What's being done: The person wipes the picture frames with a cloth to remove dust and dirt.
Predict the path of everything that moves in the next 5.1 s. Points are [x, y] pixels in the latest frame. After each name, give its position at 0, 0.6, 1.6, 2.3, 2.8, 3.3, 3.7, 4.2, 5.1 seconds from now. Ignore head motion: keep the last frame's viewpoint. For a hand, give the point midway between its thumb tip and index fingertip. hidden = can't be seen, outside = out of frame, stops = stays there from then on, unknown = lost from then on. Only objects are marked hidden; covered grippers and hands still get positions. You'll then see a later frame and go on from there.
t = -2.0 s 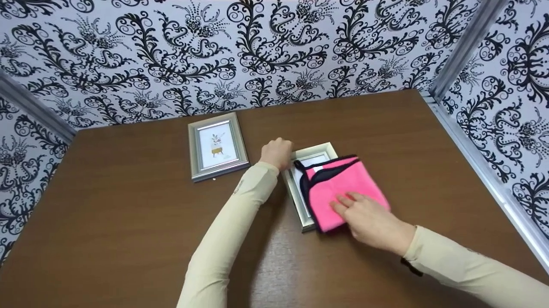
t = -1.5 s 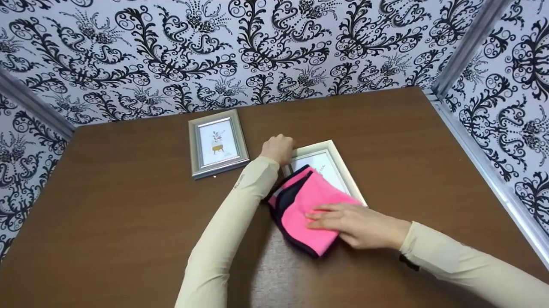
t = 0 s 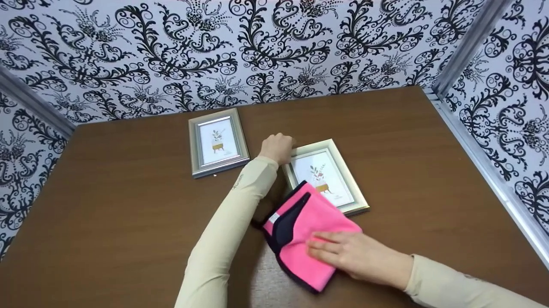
pink cloth with black trim: [309, 235] [338, 226] [327, 226] [322, 230] [360, 215] [319, 214] [319, 211] [303, 185] [307, 196]
right hand: [321, 251] [351, 239] [341, 238] [336, 244] [372, 225] [329, 222] [326, 224] [307, 198] [311, 207]

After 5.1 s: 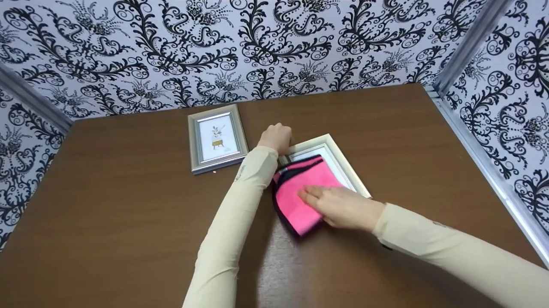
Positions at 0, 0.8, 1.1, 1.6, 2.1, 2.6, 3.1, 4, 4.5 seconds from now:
pink cloth with black trim: [307, 193] [316, 209] [310, 219] [298, 184] [308, 206] [306, 207] [298, 186] [298, 167] [294, 164]
cream-gold picture frame: [323, 172] [324, 172] [324, 172] [325, 171] [326, 171] [326, 171] [327, 173] [316, 168] [313, 164]
left hand: [291, 149] [292, 150] [290, 150] [290, 150] [288, 152] [289, 153] [291, 152] [304, 213] [313, 206]
right hand: [311, 204] [319, 219] [304, 233] [290, 202] [300, 220] [300, 220] [298, 200] [313, 182] [303, 178]

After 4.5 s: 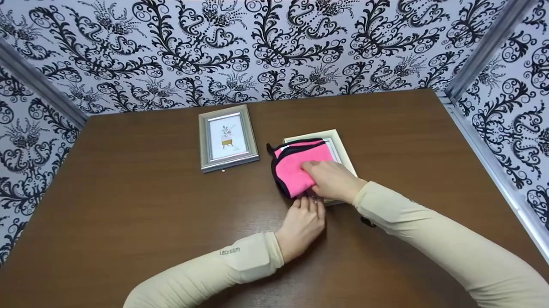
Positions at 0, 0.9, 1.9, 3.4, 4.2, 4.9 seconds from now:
pink cloth with black trim: [302, 166] [294, 144] [303, 159] [291, 174] [293, 158] [346, 126]
cream-gold picture frame: [322, 166] [318, 165] [336, 202] [336, 200] [336, 201] [327, 180]
left hand: [320, 208] [310, 203] [316, 244] [318, 248] [318, 247] [310, 219]
right hand: [310, 180] [299, 155] [304, 166] [292, 188] [301, 165] [355, 120]

